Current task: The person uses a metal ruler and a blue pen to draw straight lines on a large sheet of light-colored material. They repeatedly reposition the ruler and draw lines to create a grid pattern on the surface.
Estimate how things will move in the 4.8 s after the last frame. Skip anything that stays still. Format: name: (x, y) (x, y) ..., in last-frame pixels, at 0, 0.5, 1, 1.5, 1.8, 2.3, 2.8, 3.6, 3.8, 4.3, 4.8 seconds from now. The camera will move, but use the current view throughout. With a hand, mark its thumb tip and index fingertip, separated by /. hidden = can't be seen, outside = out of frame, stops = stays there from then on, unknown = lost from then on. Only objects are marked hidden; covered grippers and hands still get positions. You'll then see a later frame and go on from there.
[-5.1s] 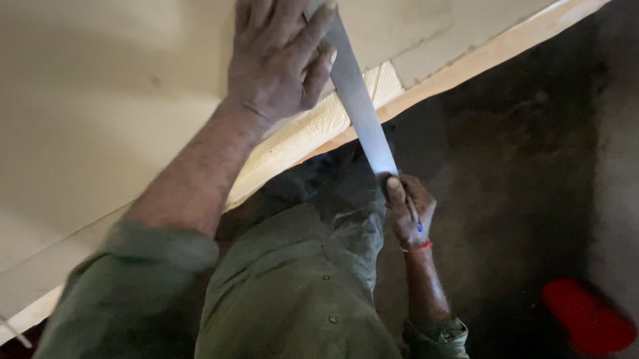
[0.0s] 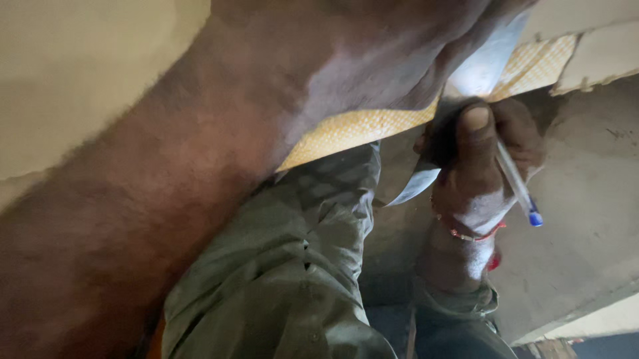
long metal ruler: (461, 92) (448, 66) (403, 40) (411, 38) (426, 47) (459, 64) (479, 65) (479, 68) (481, 63) (477, 67) (402, 41)
blue ballpoint pen: (513, 177) (503, 175) (465, 179) (462, 180) (465, 174) outside hidden hidden hidden hidden (449, 207)
right hand: (483, 113)/(452, 126) (468, 101)/(449, 114) (428, 98)/(416, 111) (420, 106)/(414, 108) (426, 103)/(418, 110) outside unknown

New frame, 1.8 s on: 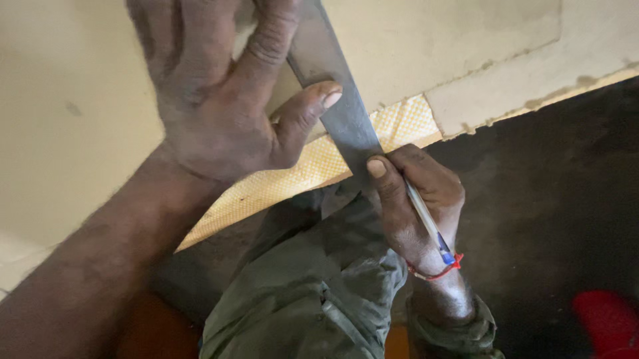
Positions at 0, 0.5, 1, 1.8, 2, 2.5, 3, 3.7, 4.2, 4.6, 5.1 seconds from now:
long metal ruler: (349, 125) (370, 134) (369, 136) (363, 140) (360, 137) (360, 140) (361, 115) (311, 76) (310, 64) (308, 54) (301, 57)
blue ballpoint pen: (426, 219) outside outside outside outside outside (483, 257) (437, 236) (425, 217) (425, 228) (421, 223)
left hand: (312, 105)/outside (359, 71)/outside (366, 73)/outside (367, 76)/outside (364, 77)/outside (356, 72)/outside (297, 37)/outside outside outside (229, 1)/outside outside
right hand: (373, 161)/(377, 166) (558, 179)/(554, 130) outside outside outside outside (464, 217)/(461, 211) (395, 188)/(384, 192) (370, 155)/(364, 158) (369, 161)/(367, 170) (364, 158)/(366, 165)

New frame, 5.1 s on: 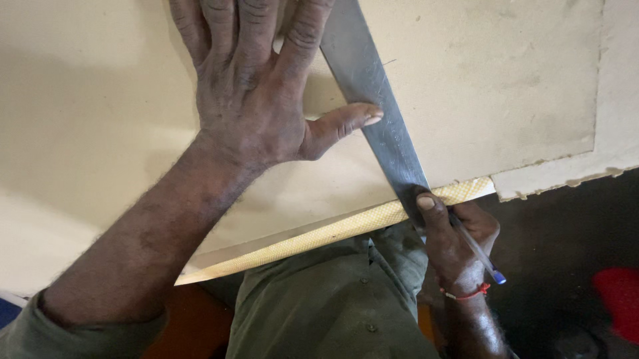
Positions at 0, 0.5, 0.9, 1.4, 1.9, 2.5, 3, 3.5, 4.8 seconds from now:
long metal ruler: (384, 130) (382, 128) (378, 129) (371, 127) (381, 125) (385, 124) (411, 122) (416, 117) (400, 111)
blue ballpoint pen: (475, 247) (478, 251) (475, 255) (472, 258) (479, 255) (480, 250) (497, 256) (507, 258) (491, 243)
left hand: (379, 111)/outside (354, 100)/outside (342, 102)/outside (335, 105)/outside (355, 90)/outside (349, 98)/(315, 7) (364, 96)/(346, 7) (376, 98)/outside (383, 78)/outside
right hand: (426, 195)/(425, 197) (428, 203)/(425, 209) (427, 203)/(424, 209) (423, 203)/(421, 212) (427, 204)/(425, 207) (431, 199)/(430, 201) (451, 193)/(448, 212) (462, 195)/(457, 219) (444, 188)/(439, 205)

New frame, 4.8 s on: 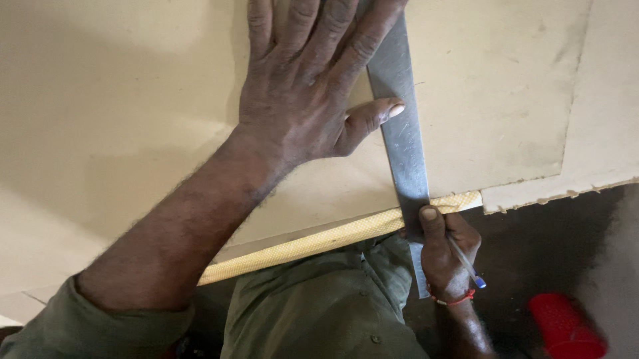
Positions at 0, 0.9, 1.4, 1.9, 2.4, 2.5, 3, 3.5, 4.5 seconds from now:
long metal ruler: (403, 140) (406, 141) (407, 145) (408, 144) (407, 146) (408, 145) (435, 146) (440, 145) (404, 137)
blue ballpoint pen: (463, 259) (466, 258) (470, 261) (472, 266) (470, 266) (470, 268) (493, 277) (491, 274) (579, 301)
left hand: (407, 112)/(394, 6) (410, 117)/(398, 2) (409, 120)/(398, 9) (415, 115)/(405, 8) (414, 117)/(403, 7) (415, 118)/(404, 8) (396, 132)/(407, 26) (397, 129)/(405, 29) (406, 113)/outside
right hand: (427, 210)/(420, 225) (430, 210)/(427, 229) (431, 214)/(429, 230) (432, 219)/(431, 233) (429, 218)/(426, 219) (430, 218)/(426, 221) (451, 226)/(448, 240) (451, 225)/(448, 237) (516, 252)/(514, 239)

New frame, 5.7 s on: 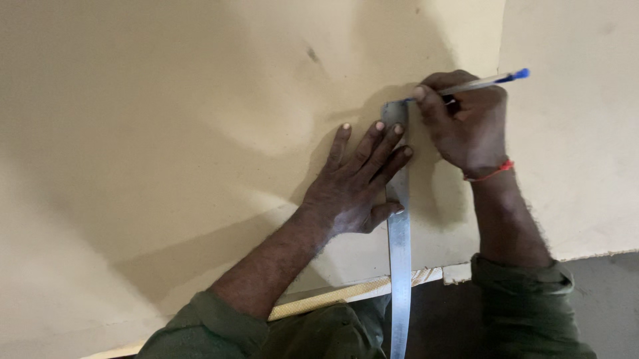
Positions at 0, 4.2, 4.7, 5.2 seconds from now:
long metal ruler: (399, 234) (391, 269) (394, 266) (394, 254)
blue ballpoint pen: (469, 86) (422, 329) stops
right hand: (416, 86)/(416, 88) (406, 293)/(404, 294) stops

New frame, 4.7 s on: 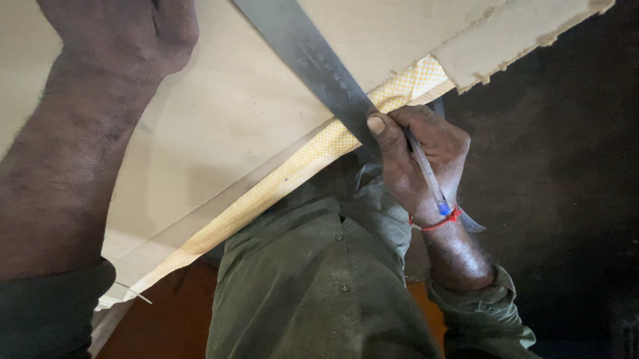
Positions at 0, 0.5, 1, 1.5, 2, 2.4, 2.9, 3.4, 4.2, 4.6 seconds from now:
long metal ruler: (329, 80) (297, 53) (250, 22) (171, 9) (174, 15) (159, 12) (176, 8) (251, 48) (277, 180) (244, 233)
blue ballpoint pen: (425, 170) (416, 170) outside hidden hidden hidden hidden hidden (470, 250) (417, 258)
right hand: (372, 117)/(383, 121) (364, 115)/(374, 121) outside unknown

